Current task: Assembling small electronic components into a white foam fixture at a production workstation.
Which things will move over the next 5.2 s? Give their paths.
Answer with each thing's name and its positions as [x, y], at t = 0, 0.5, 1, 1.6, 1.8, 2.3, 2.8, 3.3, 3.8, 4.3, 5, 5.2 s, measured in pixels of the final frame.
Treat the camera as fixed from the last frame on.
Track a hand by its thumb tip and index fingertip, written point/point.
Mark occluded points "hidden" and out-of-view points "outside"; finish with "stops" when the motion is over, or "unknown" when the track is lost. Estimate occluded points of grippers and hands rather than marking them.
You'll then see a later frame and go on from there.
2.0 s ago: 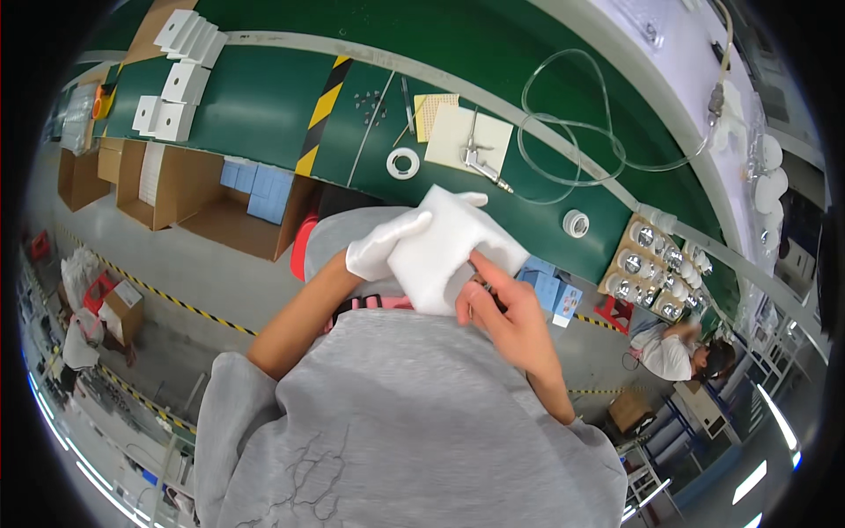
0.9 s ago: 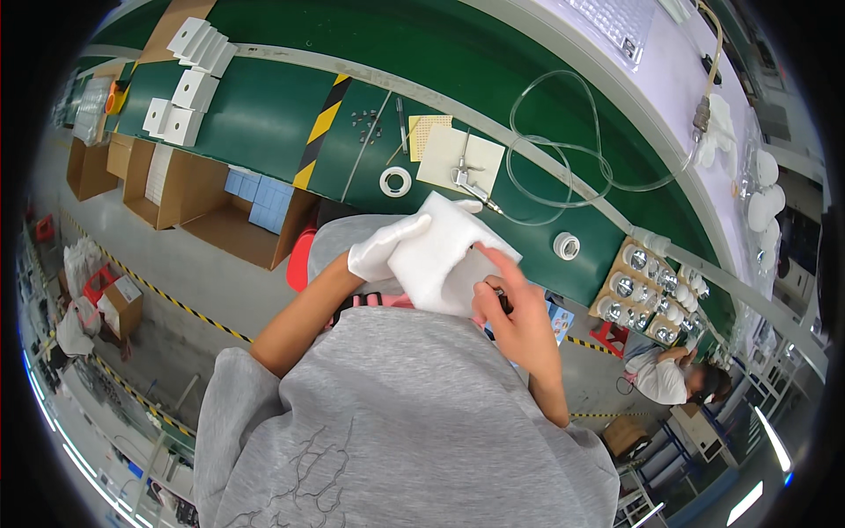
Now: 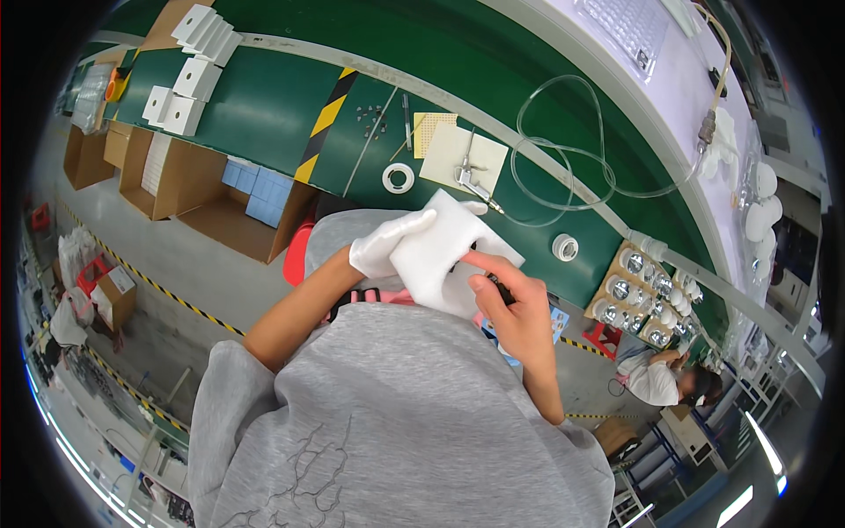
handful of small dark components: [503, 290] [497, 294] [498, 294] [505, 280] [491, 281] [492, 284] [490, 278] [478, 279] [488, 285] [494, 289] [479, 284] [479, 282]
right hand: [475, 280]/[465, 258] [467, 287]/[465, 258] [466, 287]/[469, 254] [497, 288]/[479, 265] [489, 289]/[466, 269] [490, 287]/[469, 266] [479, 285]/[467, 262] [473, 290]/[466, 261] [477, 291]/[470, 257] [472, 285]/[460, 280] [473, 294]/[466, 265] [472, 292]/[465, 266]

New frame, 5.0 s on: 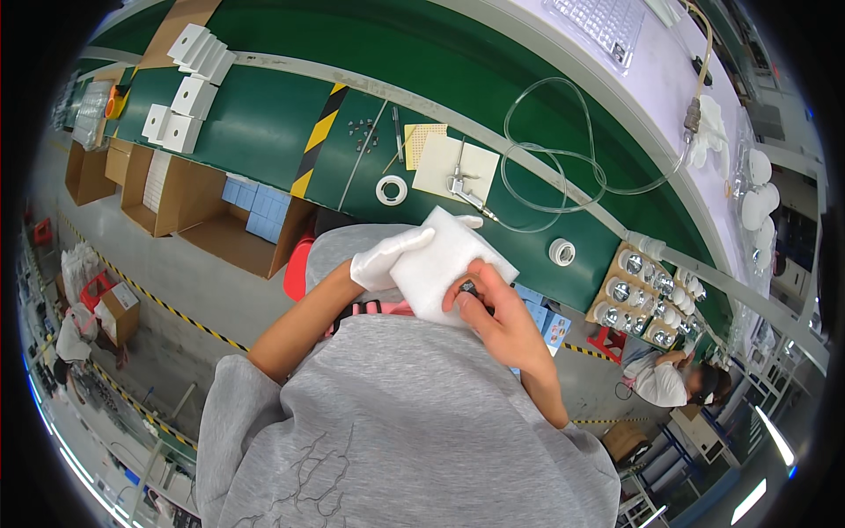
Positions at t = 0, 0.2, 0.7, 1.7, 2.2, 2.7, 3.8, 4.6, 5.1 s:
white foam block with round cavity: [449, 265] [449, 265] [449, 264] [446, 263] [416, 263] [409, 280] [412, 304] [397, 315] [408, 312]
handful of small dark components: [469, 289] [468, 287] hidden hidden [433, 275] hidden hidden [409, 337] hidden
left hand: [433, 227]/[476, 225] [433, 227]/[475, 225] [432, 226]/[474, 228] [430, 223]/[473, 224] [396, 221]/[433, 216] [403, 237]/[425, 233] [388, 265]/[437, 264] [373, 287]/[426, 271] [386, 284]/[439, 267]
right hand: [463, 299]/[454, 271] [461, 298]/[454, 272] [455, 293]/[452, 267] [469, 282]/[456, 269] [437, 285]/[430, 263] [428, 308]/[427, 290] [428, 325]/[409, 328] [412, 342]/[403, 342] [426, 344]/[417, 325]

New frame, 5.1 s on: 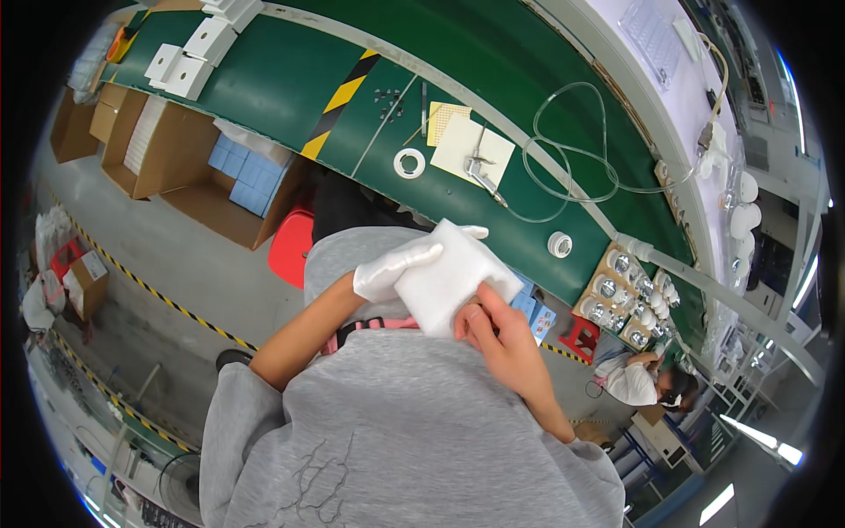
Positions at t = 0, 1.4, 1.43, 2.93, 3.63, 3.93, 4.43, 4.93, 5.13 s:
white foam block with round cavity: [453, 277] [478, 287] [478, 286] [468, 237] [477, 233] stops
handful of small dark components: hidden hidden hidden hidden [500, 252] [508, 253] [522, 255] [536, 258] [527, 266]
left hand: [442, 243]/[480, 236] [478, 263]/[498, 246] [475, 261]/[497, 246] [459, 193]/[490, 206] [466, 184]/[498, 200] [469, 184]/[499, 200] [466, 181]/[500, 199] [462, 177]/[500, 198] [469, 179]/[507, 199]
right hand: [471, 310]/[459, 292] [494, 306]/[488, 311] [494, 304]/[488, 309] [481, 260]/[468, 234] [500, 264]/[492, 224] [505, 265]/[498, 219] [511, 266]/[498, 226] [520, 260]/[521, 224] [505, 267]/[511, 232]

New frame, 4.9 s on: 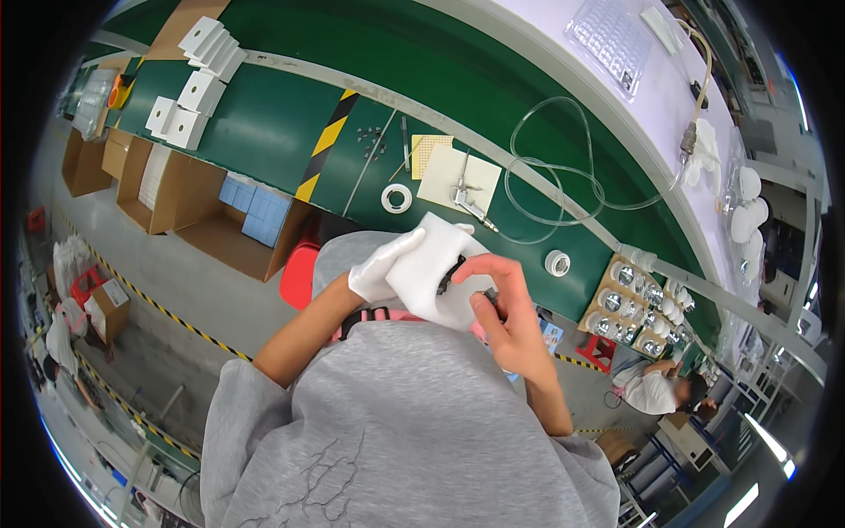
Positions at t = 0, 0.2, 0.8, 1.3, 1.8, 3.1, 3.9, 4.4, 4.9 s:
white foam block with round cavity: [442, 271] [446, 274] [446, 274] [450, 275] [461, 282] [457, 280] [454, 277] [454, 272] [446, 272]
handful of small dark components: [492, 298] [482, 308] hidden hidden hidden hidden [509, 298] [506, 293] [501, 287]
left hand: [421, 223]/[468, 235] [425, 227]/[474, 237] [423, 218]/[472, 232] [428, 225]/[472, 236] [449, 242]/[476, 252] [447, 240]/[477, 250] [444, 234]/[486, 247] [466, 272]/[489, 246] [436, 242]/[462, 237]
right hand: [479, 301]/[474, 267] [463, 308]/[461, 277] [483, 298]/[474, 267] [491, 294]/[490, 252] [496, 309]/[518, 244] [519, 317]/[499, 270] [504, 329]/[511, 291] [500, 320]/[499, 289] [509, 306]/[516, 289]

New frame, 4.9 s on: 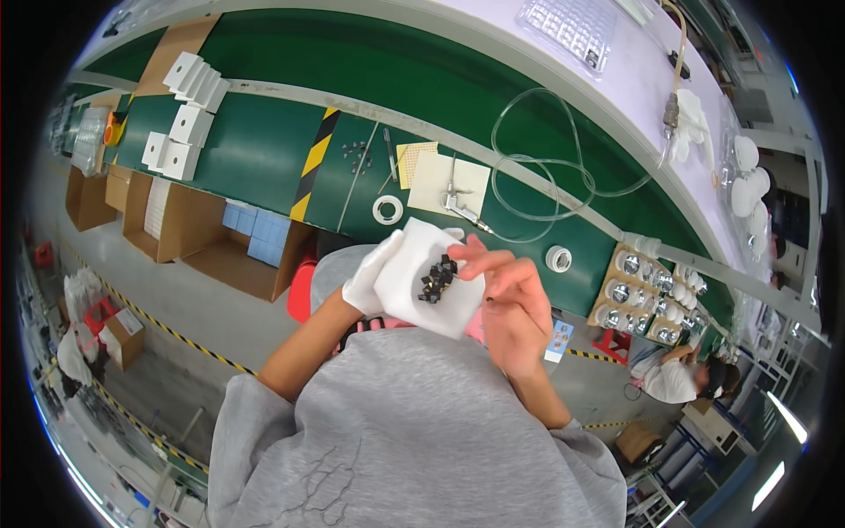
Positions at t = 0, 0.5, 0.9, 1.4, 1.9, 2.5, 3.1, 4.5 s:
white foam block with round cavity: [432, 279] [392, 250] [410, 272] [308, 242] [322, 226] [337, 227] [561, 10] [651, 26]
handful of small dark components: [472, 291] [461, 284] [454, 247] [452, 234] hidden hidden hidden hidden
left hand: [417, 250]/[446, 242] [417, 275]/[410, 227] [374, 230]/[409, 226] [295, 204]/[340, 180] [328, 204]/[350, 179] [286, 193]/[340, 184] [301, 165]/[337, 171] [300, 166]/[295, 144]
right hand: [489, 309]/[489, 291] [478, 277]/[473, 256] [423, 282]/[414, 266] [451, 237]/[453, 227] [428, 231]/[431, 228] [355, 257]/[345, 246] outside [389, 174]/[386, 166]

